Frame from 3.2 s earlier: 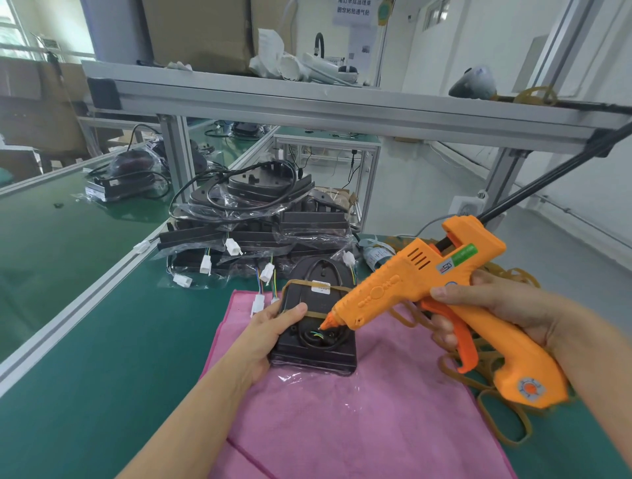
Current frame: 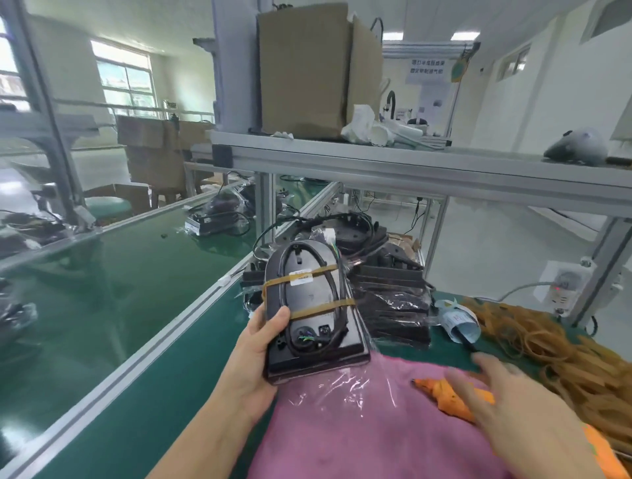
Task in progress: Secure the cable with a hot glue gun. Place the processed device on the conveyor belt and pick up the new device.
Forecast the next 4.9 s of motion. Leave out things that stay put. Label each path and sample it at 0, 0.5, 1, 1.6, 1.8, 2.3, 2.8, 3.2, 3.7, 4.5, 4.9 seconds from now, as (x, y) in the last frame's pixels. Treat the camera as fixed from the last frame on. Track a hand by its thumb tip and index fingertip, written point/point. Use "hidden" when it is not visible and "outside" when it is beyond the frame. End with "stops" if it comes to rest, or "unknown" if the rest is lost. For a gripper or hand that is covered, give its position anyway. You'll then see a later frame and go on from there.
orange hot glue gun: (474, 401) hidden hidden hidden hidden hidden hidden hidden hidden (578, 456) (578, 456)
black device with two rubber bands: (311, 308) (112, 310) outside outside outside outside outside hidden hidden hidden hidden
black device with cable and white plug: (344, 235) (344, 235) (344, 235) (344, 235) (344, 235) (344, 235) (344, 235) (340, 239) (343, 229) (393, 299) (398, 406)
left hand: (295, 316)/(301, 298) (119, 310)/(115, 307) outside outside outside outside (272, 233)/(255, 222) (332, 215)/(319, 222) (329, 229)/(314, 216) (373, 324)/(361, 307) (423, 393)/(434, 355)
right hand: (434, 361)/(451, 340) (162, 305)/(168, 296) (55, 345)/(65, 339) (14, 375)/(18, 369) (7, 383)/(23, 366) (82, 333)/(93, 302) (322, 231)/(329, 214) (357, 228)/(374, 247) (353, 242)/(356, 241) (425, 297)/(422, 273) (410, 356)/(390, 336)

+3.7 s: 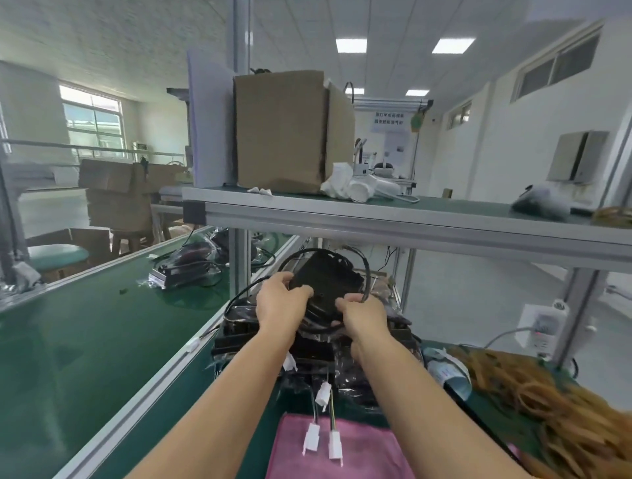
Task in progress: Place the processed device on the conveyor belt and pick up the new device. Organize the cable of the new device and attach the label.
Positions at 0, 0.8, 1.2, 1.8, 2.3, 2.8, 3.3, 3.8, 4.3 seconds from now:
black device with cable and white plug: (324, 286) (390, 376) outside outside outside outside outside outside outside
left hand: (309, 288)/(293, 273) (370, 412)/(356, 396) outside/(435, 433) (390, 438)/(370, 430) (421, 471)/(398, 459) outside/(382, 434) outside/(383, 411) (421, 384)/(426, 339) (458, 394)/(477, 412)
right hand: (335, 301)/(339, 300) (423, 371)/(414, 338) (412, 443)/(385, 414) outside outside outside/(448, 466) (434, 458)/(447, 404) (439, 467)/(435, 433) (437, 476)/(433, 428)

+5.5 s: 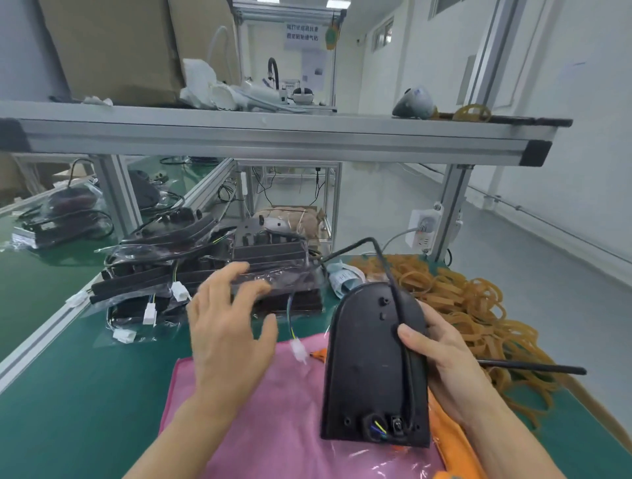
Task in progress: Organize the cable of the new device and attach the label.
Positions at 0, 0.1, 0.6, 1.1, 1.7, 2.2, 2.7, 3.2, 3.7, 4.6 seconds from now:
black device with cable and white plug: (375, 363) (368, 382) (350, 344) (343, 295) (322, 298) (313, 309) (286, 309) (285, 310) (287, 346) (295, 392)
left hand: (268, 315)/(266, 291) (282, 307)/(295, 247) (321, 277)/(329, 276) (309, 279)/(318, 276) (300, 291)/(296, 304) (298, 319)/(291, 311) (280, 322)/(272, 327) (279, 329)/(274, 324) (277, 367)/(276, 359) (284, 440)/(294, 395)
right hand: (391, 332)/(386, 297) (381, 345)/(368, 303) (371, 311)/(368, 281) (364, 267)/(368, 251) (339, 264)/(340, 252) (334, 273)/(329, 265) (338, 307)/(344, 289) (296, 431)/(284, 437) (336, 354)/(344, 319) (319, 397)/(328, 397)

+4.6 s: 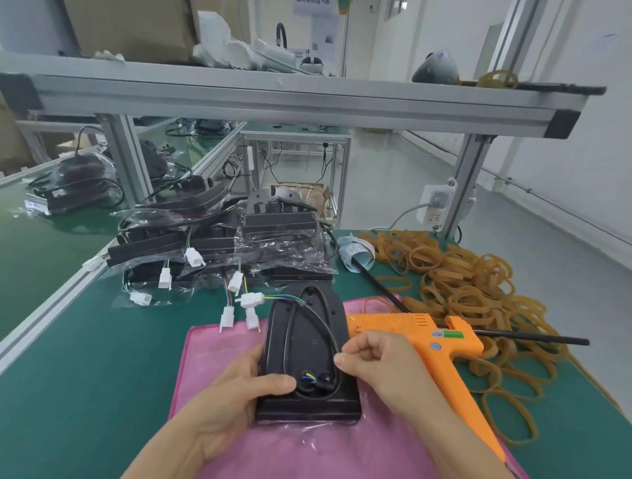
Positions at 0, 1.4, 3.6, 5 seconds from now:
left hand: (298, 395)/(306, 356) (307, 283)/(288, 276) (307, 412)/(315, 366) (347, 317)/(355, 319)
right hand: (330, 358)/(340, 359) (323, 345)/(320, 320) (306, 450)/(300, 451) (368, 268)/(352, 265)

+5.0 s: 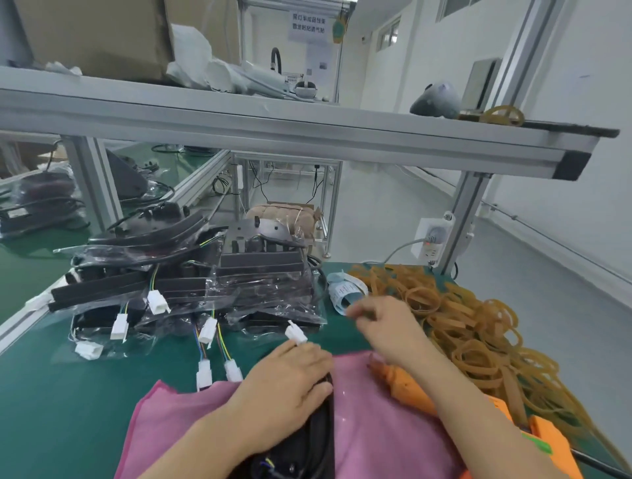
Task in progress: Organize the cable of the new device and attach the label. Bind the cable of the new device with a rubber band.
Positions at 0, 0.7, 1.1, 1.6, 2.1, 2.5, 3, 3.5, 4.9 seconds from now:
black device with cable and white plug: (299, 435) (298, 433) (298, 433) (298, 433) (298, 433) (298, 433) (277, 439) (279, 441) (288, 427)
curled strip of labels: (347, 292) (359, 297) (359, 314) (356, 318) (363, 335) (354, 337) (347, 317) stops
small white label: hidden hidden (363, 322) (364, 317) (371, 321) (384, 314) (284, 384) (288, 387) (291, 379)
left hand: (337, 388)/(346, 385) (340, 298)/(353, 290) (366, 337)/(372, 327) (368, 332)/(374, 318) (370, 326)/(375, 332) (333, 353)/(353, 339) (258, 368)/(266, 349) (284, 375)/(270, 351) (277, 387)/(282, 330)
right hand: (362, 319)/(342, 313) (372, 289)/(362, 281) (372, 318)/(359, 300) (372, 322)/(367, 316) (375, 327)/(372, 324) (388, 314)/(387, 312) (284, 383)/(295, 358) (290, 368)/(303, 339) (318, 384)/(325, 400)

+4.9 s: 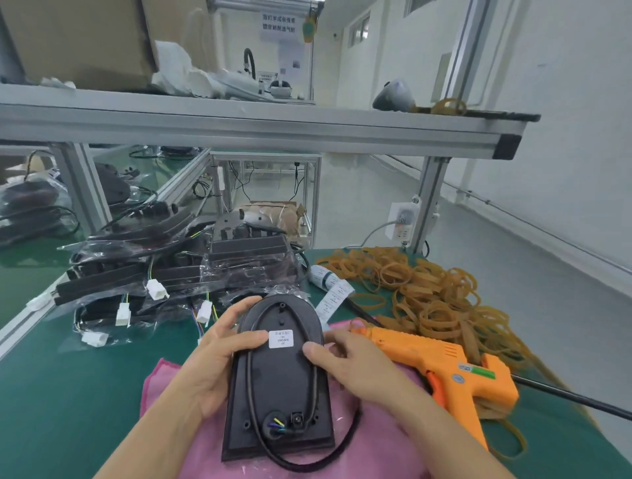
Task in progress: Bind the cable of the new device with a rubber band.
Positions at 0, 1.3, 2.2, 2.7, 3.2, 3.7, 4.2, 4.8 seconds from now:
black device with cable and white plug: (280, 375) (274, 382) (268, 384) (268, 382) (277, 378) (281, 377) (265, 364) (274, 364)
small white label: (280, 339) (282, 352) (276, 348) (280, 357) (285, 351) (287, 340) (271, 325) (278, 323)
tan rubber band: hidden hidden hidden (246, 329) (263, 348) (285, 339) (271, 325) (278, 323)
left hand: (268, 343)/(270, 300) (262, 366)/(272, 299) (300, 301)/(301, 282) (206, 312)/(214, 298) (279, 378)/(273, 345) (288, 387)/(279, 345) (276, 360)/(265, 335) (283, 360)/(272, 333)
right hand: (303, 341)/(311, 354) (334, 289)/(327, 292) (271, 337)/(276, 318) (276, 346)/(276, 299) (278, 344)/(280, 294) (317, 337)/(333, 297) (313, 457)/(309, 442) (321, 389)/(313, 383)

